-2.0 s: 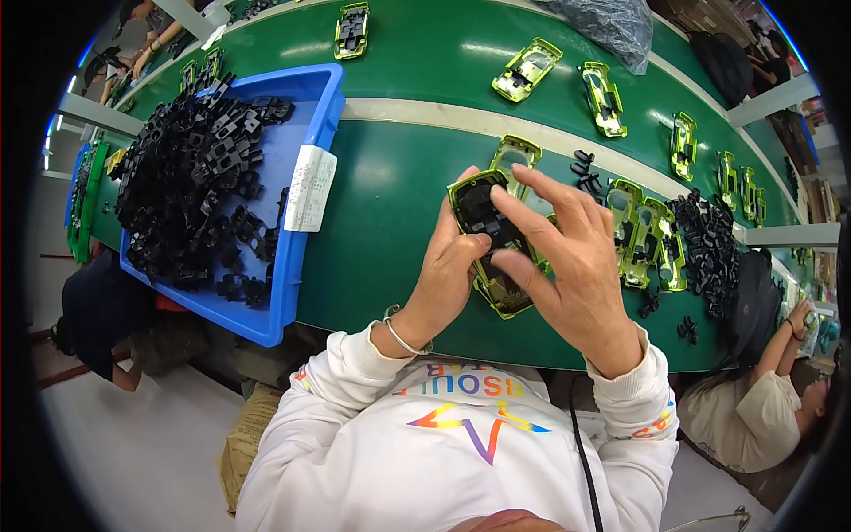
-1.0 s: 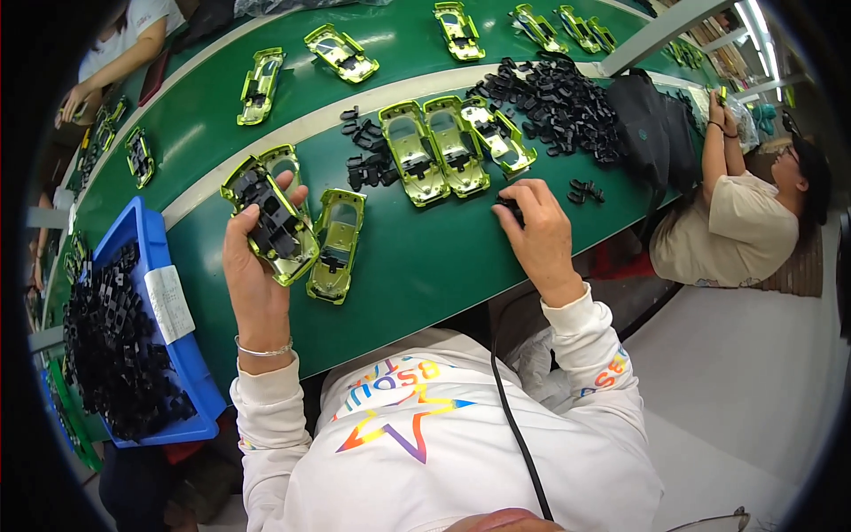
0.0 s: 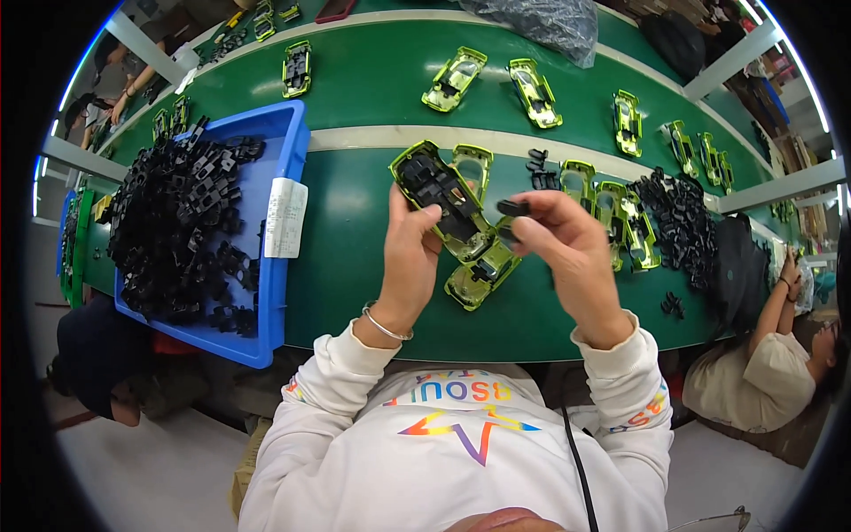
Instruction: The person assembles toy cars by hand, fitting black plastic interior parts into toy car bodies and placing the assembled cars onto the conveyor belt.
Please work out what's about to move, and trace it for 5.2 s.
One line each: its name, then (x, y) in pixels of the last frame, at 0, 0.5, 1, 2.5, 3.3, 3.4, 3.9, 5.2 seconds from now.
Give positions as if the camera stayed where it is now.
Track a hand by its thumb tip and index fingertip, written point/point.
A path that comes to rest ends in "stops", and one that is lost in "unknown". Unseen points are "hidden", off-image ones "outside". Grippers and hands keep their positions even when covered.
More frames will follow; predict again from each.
lime green toy car body: (443, 199) (404, 189) (416, 190) (328, 65) stops
lime green toy car body: (455, 80) (455, 80) (455, 80) (429, 77) (435, 110) (433, 116) (411, 119) (399, 180)
black plastic car interior: (437, 193) (403, 181) (412, 180) (328, 63) stops
black plastic car interior: hidden hidden hidden hidden (238, 256) (233, 263) (215, 212) (525, 197)
black plastic car interior: hidden hidden hidden hidden (274, 292) (269, 301) (253, 217) (543, 250)
small black plastic part: (513, 207) (452, 202) (449, 207) hidden hidden hidden hidden hidden
left hand: (434, 209)/(431, 163) (446, 229)/(412, 164) (432, 216)/(416, 161) (414, 66)/(394, 45) (433, 136)/(381, 118) (436, 142)/(385, 122) (420, 141)/(373, 121) (399, 154)/(402, 147)
right hand: (521, 224)/(515, 201) (460, 191)/(456, 187) (454, 193)/(459, 195) (548, 284)/(545, 272) (278, 280)/(239, 256) (278, 282)/(241, 262) (262, 242)/(232, 225) (543, 202)/(536, 176)

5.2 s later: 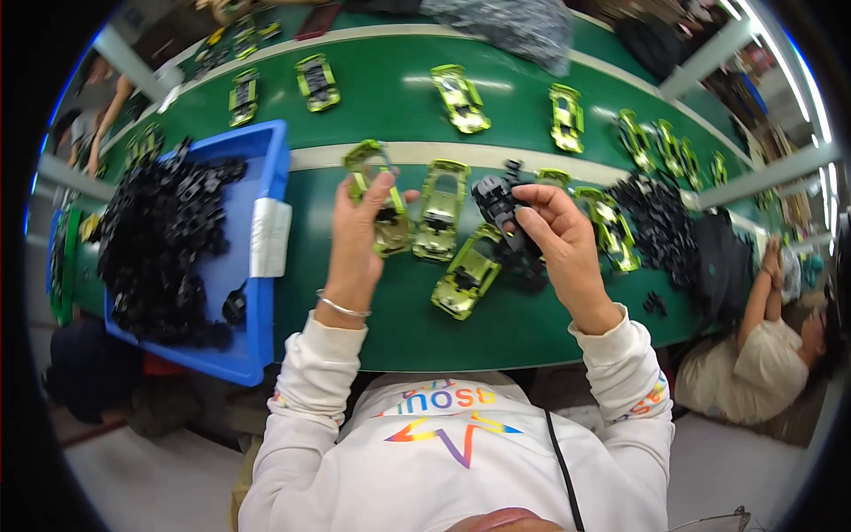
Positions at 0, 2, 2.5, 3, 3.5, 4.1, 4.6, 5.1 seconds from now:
lime green toy car body: (378, 197) (378, 198) (384, 199) (387, 197) (401, 200) (422, 192) (406, 180) (384, 179)
black plastic car interior: (500, 209) (380, 189) (380, 191) (384, 186) (397, 190) (417, 181) (402, 171) (380, 171)
left hand: (376, 173)/(379, 165) (357, 200)/(365, 179) (360, 202)/(370, 173) (372, 204)/(376, 175) (394, 204)/(397, 175) (416, 192)/(418, 162) (406, 177)/(406, 156) (381, 190)/(379, 152)
right hand: (517, 213)/(510, 188) (399, 224)/(404, 189) (416, 234)/(400, 187) (421, 236)/(394, 200) (446, 225)/(426, 182) (589, 288)/(589, 278) (524, 172)/(517, 170) (514, 174)/(512, 169)

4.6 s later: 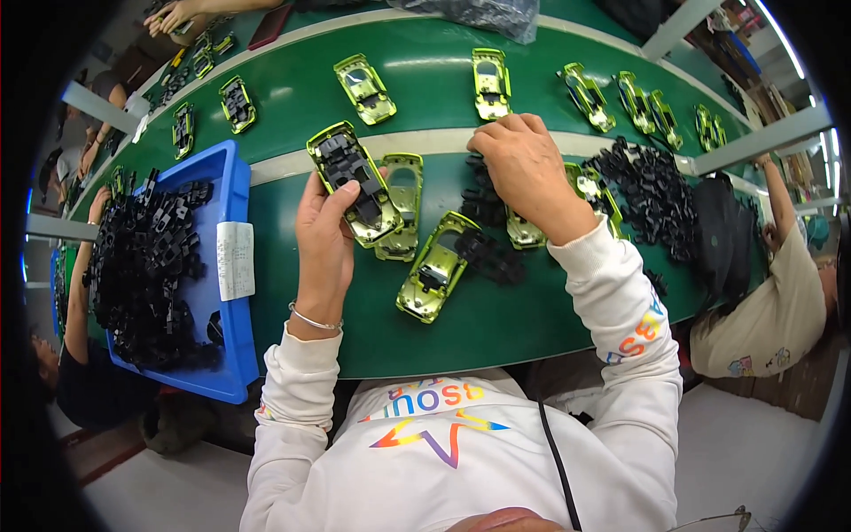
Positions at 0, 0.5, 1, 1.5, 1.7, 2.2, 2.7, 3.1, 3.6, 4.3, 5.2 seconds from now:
lime green toy car body: (354, 184) (327, 187) (328, 197) (335, 201) (337, 204) (339, 198) (290, 95) (266, 90) stops
lime green toy car body: (364, 89) (364, 89) (364, 89) (364, 89) (364, 89) (364, 89) (364, 89) (364, 89) (330, 101) (289, 224) (277, 213)
black plastic car interior: (350, 174) (315, 180) (317, 190) (318, 191) (320, 192) (327, 182) (287, 90) (266, 87) stops
black plastic car interior: (489, 255) (489, 255) (489, 255) (489, 255) (489, 255) (489, 255) (489, 255) (489, 255) (488, 247) (381, 226) (325, 197)
small black plastic part: (469, 151) (461, 156) (368, 199) (352, 204) (356, 209) (351, 205) hidden hidden hidden hidden hidden
left hand: (353, 181)/(353, 157) (332, 197)/(328, 156) (354, 229)/(317, 167) (348, 217)/(313, 170) (345, 219)/(322, 172) (337, 205)/(336, 166) (279, 93)/(279, 90) (329, 76)/(294, 62) (331, 99)/(330, 98) (338, 204)/(332, 168) (298, 216)/(325, 187)
right hand: (489, 154)/(481, 152) (477, 159)/(474, 153) (372, 182)/(370, 180) (351, 196)/(367, 185) (357, 193)/(374, 175) (351, 192)/(369, 182) (456, 202)/(449, 194) (520, 263)/(520, 244) (504, 280)/(505, 240) (393, 222)/(396, 217) (345, 234)/(345, 174)

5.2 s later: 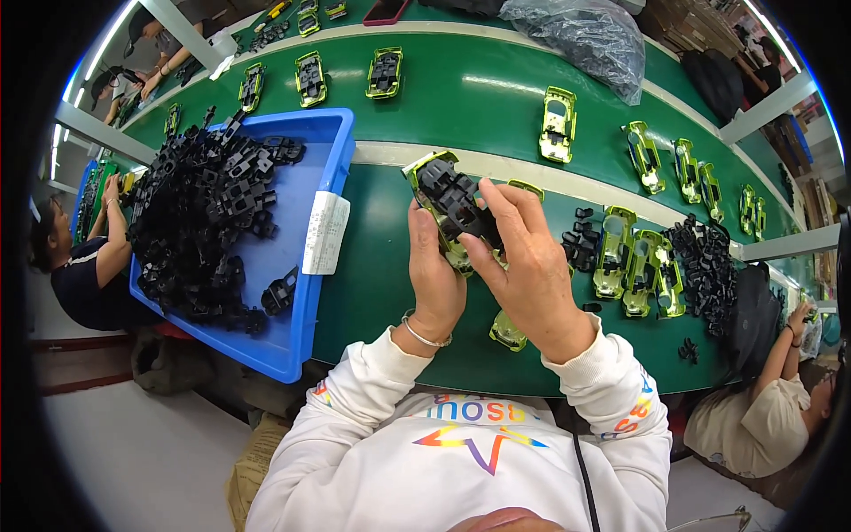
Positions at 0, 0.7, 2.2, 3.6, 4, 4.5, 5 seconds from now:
lime green toy car body: (445, 210) (444, 206) (454, 205) (472, 215) (473, 210) (479, 222) (474, 179)
black plastic car interior: (459, 203) (451, 204) (442, 194) (471, 199) (473, 199) (475, 203) (471, 168)
small black plastic part: (584, 213) (584, 213) (584, 213) (494, 223) (494, 221) hidden hidden
left hand: (415, 211)/(445, 191) (408, 216)/(453, 192) (435, 186)/(444, 170) (460, 219)/(453, 177) (491, 241)/(440, 172) (476, 231)/(468, 181) (469, 179)/(469, 145)
right hand: (468, 245)/(488, 189) (460, 246)/(475, 190) (621, 225)/(617, 210) (510, 221)/(504, 214) (502, 213)/(502, 214) (496, 224)/(504, 207) (526, 214)/(527, 194)

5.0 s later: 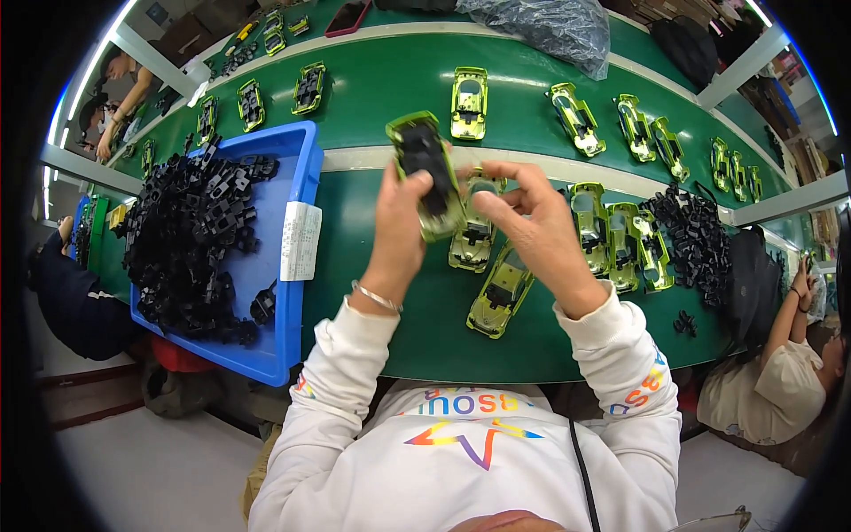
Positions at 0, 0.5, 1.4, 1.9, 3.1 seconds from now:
lime green toy car body: (427, 174) (391, 77) (368, 84) stops
lime green toy car body: (468, 102) (468, 102) (394, 130) (386, 137) (408, 160)
black plastic car interior: (424, 164) (392, 73) (367, 81) stops
bunch of black plastic car interiors: hidden hidden (196, 255) (208, 245) (537, 245)
left hand: (426, 175)/(426, 142) (385, 74)/(385, 69) (446, 162)/(402, 137) (388, 181)/(367, 171) (409, 137)/(410, 137)
right hand: (482, 202)/(484, 182) (597, 264)/(593, 253) (299, 256)/(245, 193) (240, 217)/(198, 216) (542, 288)/(549, 225)

